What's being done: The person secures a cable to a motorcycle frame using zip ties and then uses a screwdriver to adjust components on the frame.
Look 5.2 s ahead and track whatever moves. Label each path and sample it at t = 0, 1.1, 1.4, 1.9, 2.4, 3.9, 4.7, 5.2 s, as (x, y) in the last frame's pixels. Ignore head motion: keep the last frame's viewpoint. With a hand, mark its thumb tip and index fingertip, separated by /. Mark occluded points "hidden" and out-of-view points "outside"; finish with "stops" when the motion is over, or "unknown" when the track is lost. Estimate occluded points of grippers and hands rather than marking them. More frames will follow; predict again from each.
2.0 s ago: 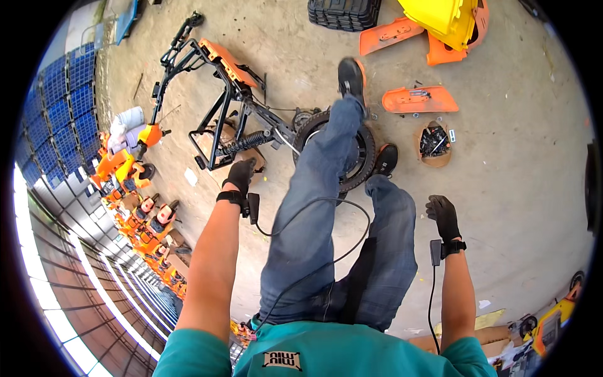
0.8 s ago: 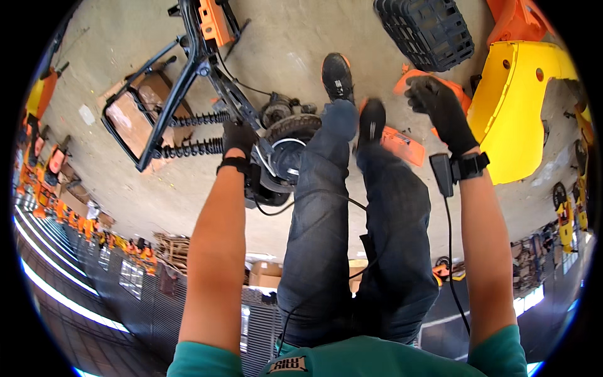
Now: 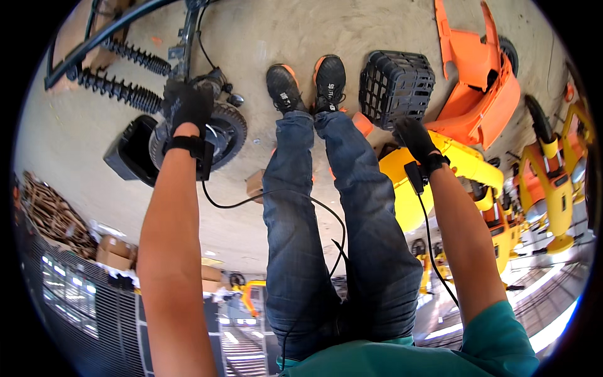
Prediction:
left hand: (211, 87)/(173, 81) (209, 79)/(181, 78) (193, 77)/(175, 78) (269, 46)/(264, 49) (268, 18)/(265, 18) (199, 19)/(206, 13) (203, 18)/(202, 16) (206, 12)/(187, 14)
right hand: (398, 133)/(397, 129) outside outside outside outside outside outside outside

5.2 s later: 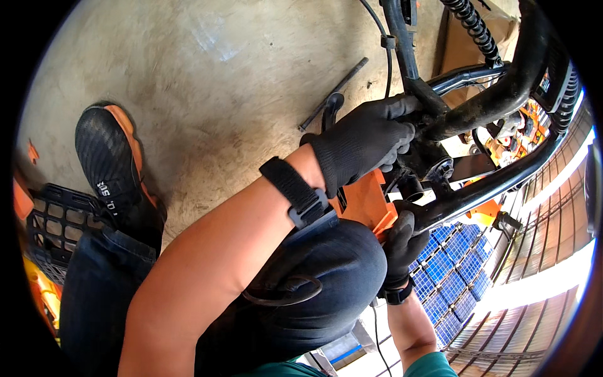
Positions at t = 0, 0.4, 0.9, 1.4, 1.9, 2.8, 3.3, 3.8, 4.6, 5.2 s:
left hand: (411, 131)/(428, 108) (406, 137)/(411, 119) (415, 135)/(426, 113) (395, 134)/(415, 115) (408, 135)/(407, 134) (402, 130)/(407, 128) (406, 128)/(402, 123) (403, 110)/(403, 113) (381, 156)/(386, 148) (386, 155)/(388, 148)

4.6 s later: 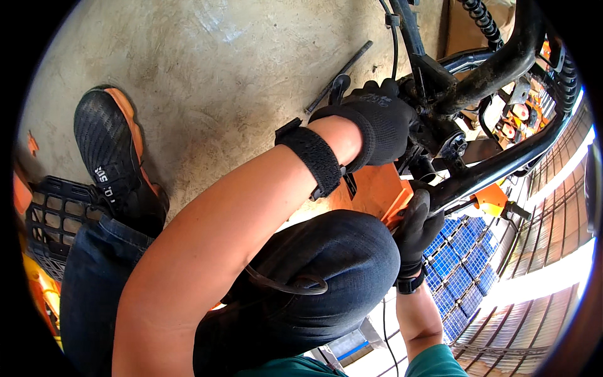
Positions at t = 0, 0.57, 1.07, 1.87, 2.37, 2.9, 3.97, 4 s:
left hand: (391, 136)/(395, 130) (396, 136)/(398, 130) (398, 136)/(397, 130) (397, 140)/(398, 138) (396, 143)/(396, 136) (399, 105)/(409, 108) (430, 96)/(432, 96) (429, 96)/(431, 96)
right hand: (422, 198)/(414, 189) (422, 195)/(414, 191) (422, 197)/(416, 190) (426, 195)/(416, 192) (421, 193)/(413, 192) (423, 196)/(416, 190) (411, 214)/(417, 201) (413, 214)/(417, 201)

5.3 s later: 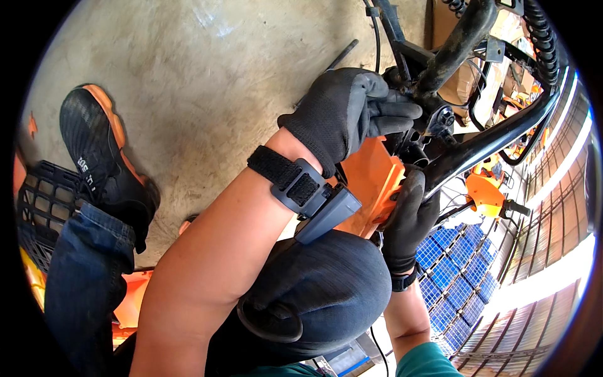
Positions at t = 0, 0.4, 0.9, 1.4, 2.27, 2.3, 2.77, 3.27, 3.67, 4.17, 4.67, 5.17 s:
left hand: (380, 76)/(397, 89) (400, 76)/(419, 91) (374, 71)/(377, 73) (394, 81)/(403, 71) (351, 15)/(353, 10) (356, 10)/(358, 1) unknown
right hand: (418, 179)/(407, 168) (424, 175)/(416, 163) (421, 177)/(410, 167) (418, 178)/(410, 167) (399, 173)/(401, 170) (399, 172)/(401, 170) (397, 166)/(398, 163) (401, 168)/(402, 166) (398, 170)/(392, 167) (393, 185)/(390, 187) (394, 179)/(392, 183) (399, 177)/(396, 174)

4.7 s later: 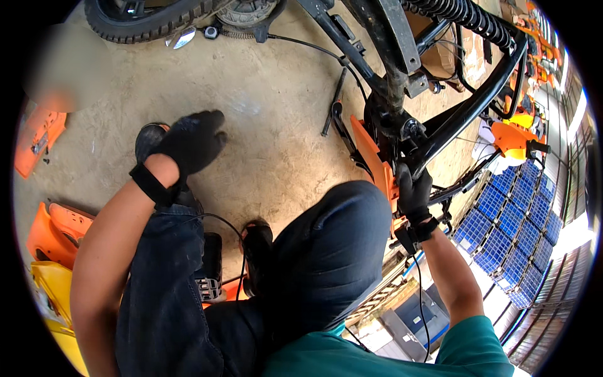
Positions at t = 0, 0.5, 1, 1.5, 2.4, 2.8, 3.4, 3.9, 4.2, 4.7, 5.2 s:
left hand: (221, 135)/(216, 125) (220, 149)/(217, 137) (221, 149)/(218, 137) (225, 152)/(221, 141) (235, 153)/(230, 142) (245, 154)/(238, 143) (247, 154)/(239, 142) (248, 152)/(240, 140) (248, 152)/(240, 142) (255, 117)/(249, 111) unknown

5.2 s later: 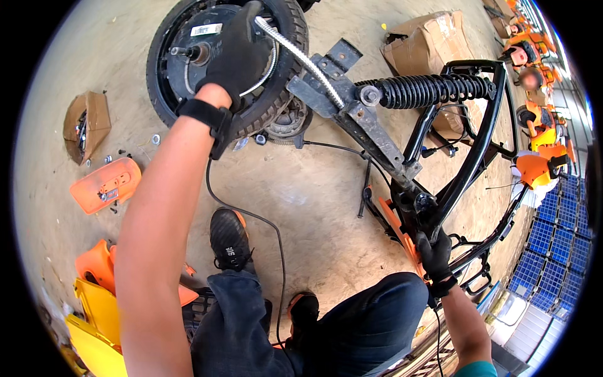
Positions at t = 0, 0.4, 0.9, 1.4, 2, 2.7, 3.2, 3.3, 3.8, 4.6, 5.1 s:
left hand: (264, 25)/(264, 14) (241, 26)/(237, 12) (220, 96)/(221, 86) (237, 144)/(237, 121) (250, 118)/(247, 105) (251, 192)/(251, 183) (211, 174)/(203, 167) (184, 168)/(172, 162) (139, 167)/(121, 163) (92, 153)/(90, 147) (74, 166)/(71, 156)
right hand: (420, 235)/(425, 226) (419, 235)/(424, 226) (425, 231)/(428, 224) (430, 229)/(429, 226) (432, 229)/(430, 228) (431, 224)/(431, 221) (325, 244)/(328, 231) (318, 248)/(319, 234) (306, 242)/(306, 230) (303, 234)/(306, 222) (296, 244)/(301, 229)

